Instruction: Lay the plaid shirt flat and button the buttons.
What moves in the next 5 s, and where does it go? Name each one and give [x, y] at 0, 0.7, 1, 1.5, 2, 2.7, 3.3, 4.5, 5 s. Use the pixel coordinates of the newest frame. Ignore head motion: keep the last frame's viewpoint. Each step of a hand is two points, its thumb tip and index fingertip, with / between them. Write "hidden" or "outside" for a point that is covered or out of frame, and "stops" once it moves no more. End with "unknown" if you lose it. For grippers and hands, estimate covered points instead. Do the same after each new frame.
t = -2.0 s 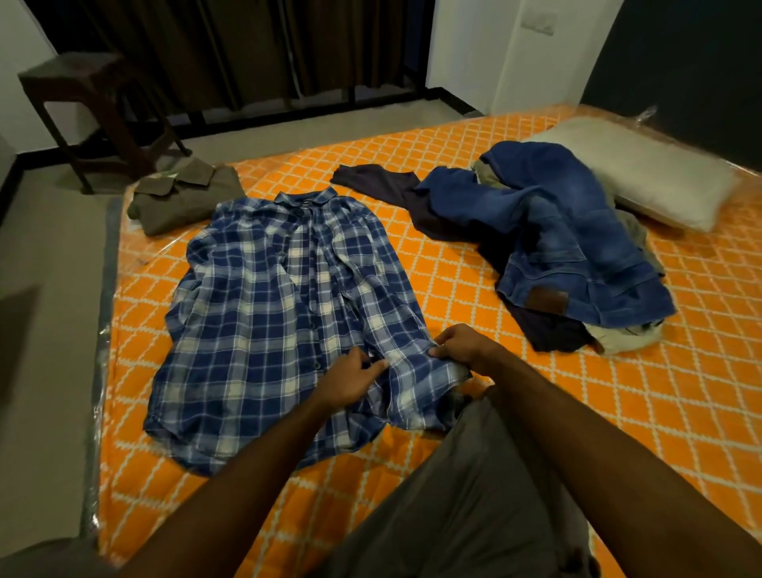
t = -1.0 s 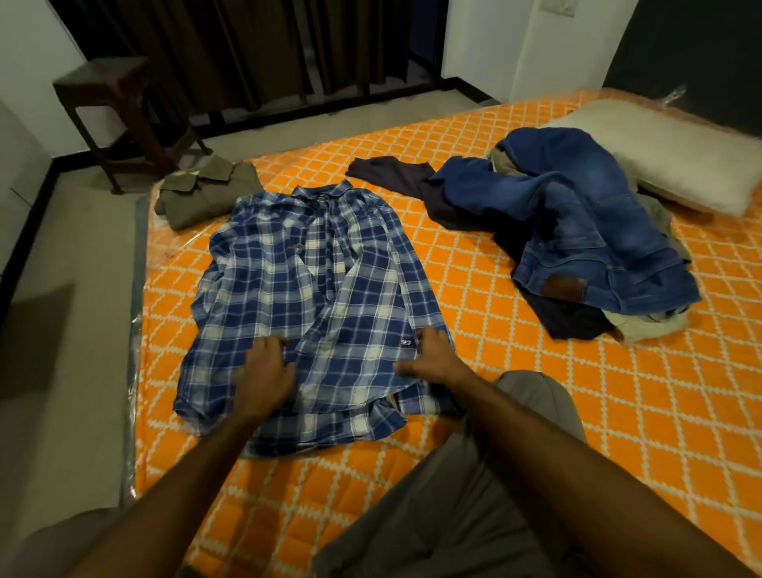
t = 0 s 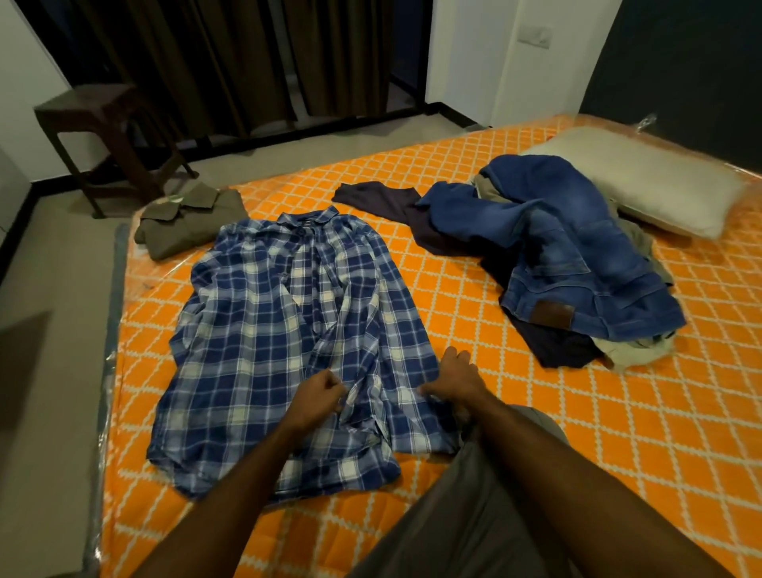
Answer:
blue plaid shirt: [295, 334] [298, 331] [296, 335] [299, 338] [301, 338] [305, 337] [316, 337] [313, 322] [314, 324]
left hand: [344, 387]/[341, 392] [379, 397]/[354, 396] [372, 394]/[364, 403] [362, 399]/[352, 387] [360, 383]/[341, 392] [327, 365]/[326, 369] [340, 296]/[328, 284] [332, 276]/[328, 289] [337, 276]/[329, 292]
right hand: [419, 392]/[448, 356] [460, 296]/[460, 296] [378, 432]/[380, 389] [447, 380]/[442, 366] [446, 401]/[463, 400] [440, 370]/[463, 376] [403, 300]/[402, 291] [393, 250]/[386, 235] [396, 236]/[404, 221]

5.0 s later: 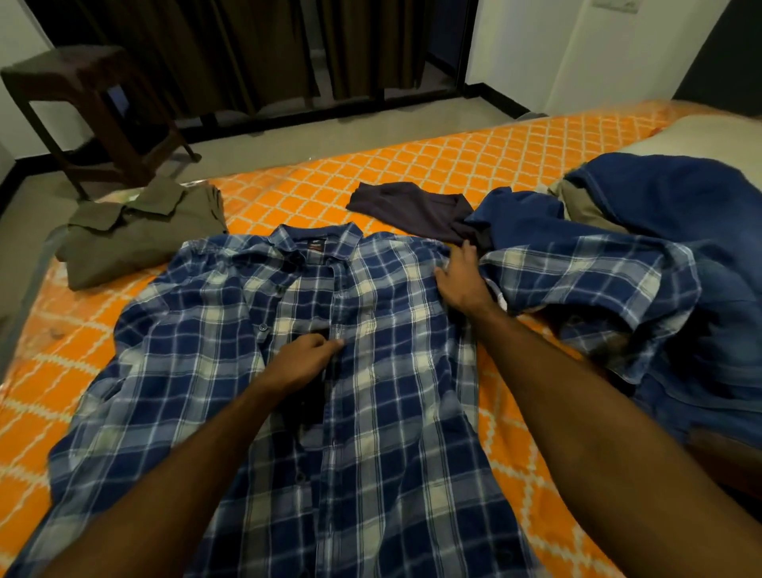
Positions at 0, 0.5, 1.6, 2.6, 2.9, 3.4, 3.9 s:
blue plaid shirt: [304, 411] [293, 468] [251, 526] [266, 530] [270, 534] [277, 534] [283, 528]
left hand: [343, 339]/[330, 364] [356, 430]/[345, 427] outside outside outside outside outside
right hand: [438, 271]/[450, 249] [464, 535]/[499, 509] outside outside outside outside outside

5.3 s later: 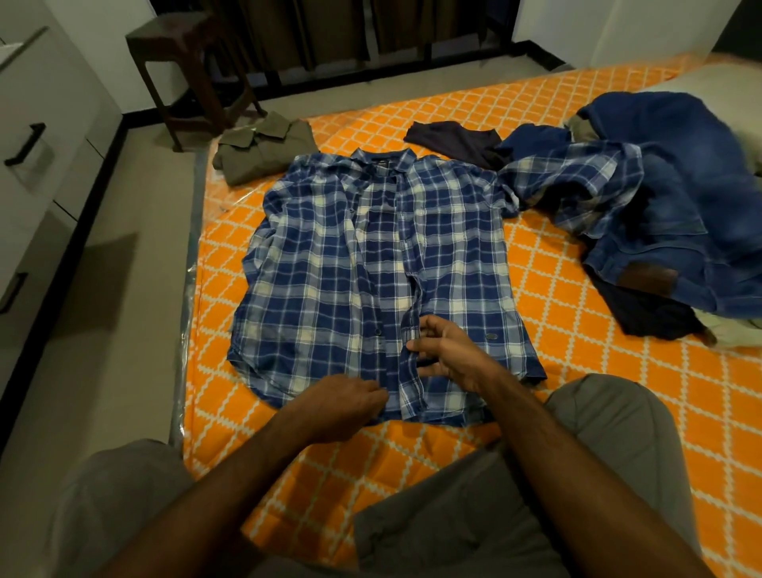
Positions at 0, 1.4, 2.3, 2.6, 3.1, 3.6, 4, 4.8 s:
left hand: [373, 404]/[370, 409] [375, 328]/[374, 327] [376, 325]/[375, 326] [377, 320]/[377, 324] [376, 320]/[374, 321] [377, 319]/[373, 316] [376, 321]/[368, 313] [371, 293]/[367, 288]
right hand: [407, 347]/[409, 329] [388, 327]/[389, 325] [383, 328]/[384, 321] [379, 328]/[385, 318] [382, 326]/[387, 312] [386, 325]/[385, 311] [387, 325]/[389, 311] [376, 294]/[407, 290]

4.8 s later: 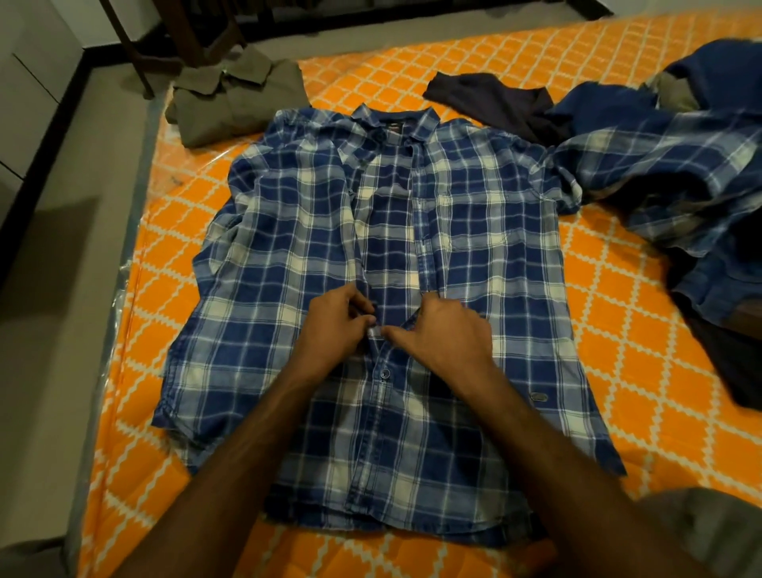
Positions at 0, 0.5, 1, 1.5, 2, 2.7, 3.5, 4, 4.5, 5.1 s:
left hand: [372, 317]/[367, 311] [380, 304]/[378, 302] [381, 310]/[382, 302] [382, 311]/[382, 304] [383, 308]/[382, 302] [376, 254]/[380, 247] [358, 240]/[341, 228] [322, 238]/[329, 235] [340, 223]/[329, 238] [388, 248]/[376, 251]
right hand: [380, 324]/[423, 316] [402, 303]/[409, 308] [398, 314]/[398, 304] [393, 313]/[394, 311] [389, 314]/[393, 322] [429, 248]/[425, 252] [450, 230]/[450, 233] [424, 249]/[436, 233] [423, 247]/[433, 233] [408, 250]/[424, 229]

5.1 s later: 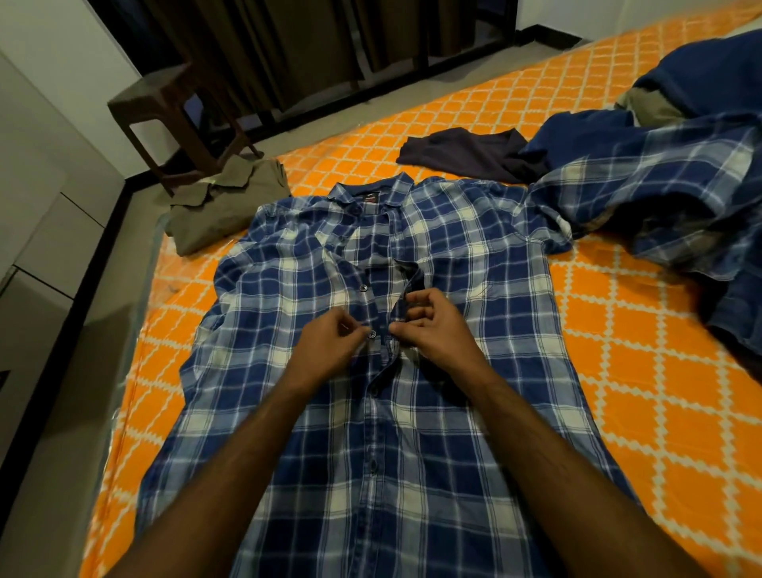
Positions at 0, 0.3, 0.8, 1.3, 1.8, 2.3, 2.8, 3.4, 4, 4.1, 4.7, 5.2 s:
blue plaid shirt: [375, 387] [377, 387] [376, 386] [375, 389] [374, 388] [374, 386] [376, 388] [376, 368] [379, 377] stops
left hand: [369, 326]/[358, 330] [379, 335]/[369, 341] [362, 334]/[364, 338] [366, 336]/[368, 338] [369, 335]/[371, 335] [341, 304]/[343, 305] [375, 292]/[363, 288] [370, 283]/[367, 279] [369, 286]/[361, 282] [370, 286]/[362, 281] [376, 283]/[376, 281] [360, 273]/[361, 272]
right hand: [388, 327]/[404, 300] [383, 336]/[396, 324] [379, 325]/[382, 326] [373, 337]/[376, 333] [370, 335]/[378, 332] [398, 294]/[394, 300] [400, 286]/[408, 277] [385, 283]/[390, 258] [382, 284]/[384, 265] [379, 284]/[385, 265] [371, 283]/[384, 262] [377, 285]/[392, 259]

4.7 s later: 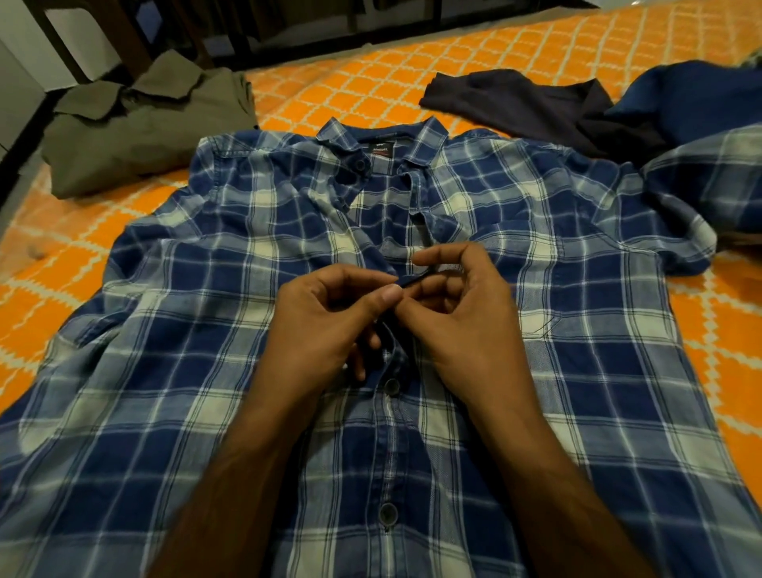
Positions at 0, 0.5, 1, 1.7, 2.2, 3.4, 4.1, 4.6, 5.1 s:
blue plaid shirt: [388, 477] [387, 478] [387, 479] [387, 379] [386, 373] stops
left hand: [396, 294]/[393, 288] [365, 270]/[366, 269] [386, 284]/[383, 272] [363, 210]/[365, 201] [342, 196]/[319, 194] [388, 226]/[383, 229] [396, 238]/[397, 239] [393, 232]/[395, 240] [395, 239]/[384, 234]
right hand: [386, 292]/[414, 257] [395, 295]/[428, 253] [395, 299]/[421, 266] [449, 183]/[458, 183] [446, 206]/[446, 205] [423, 247]/[432, 240] [427, 238]/[417, 237] [402, 241]/[413, 250] [415, 240]/[414, 252]

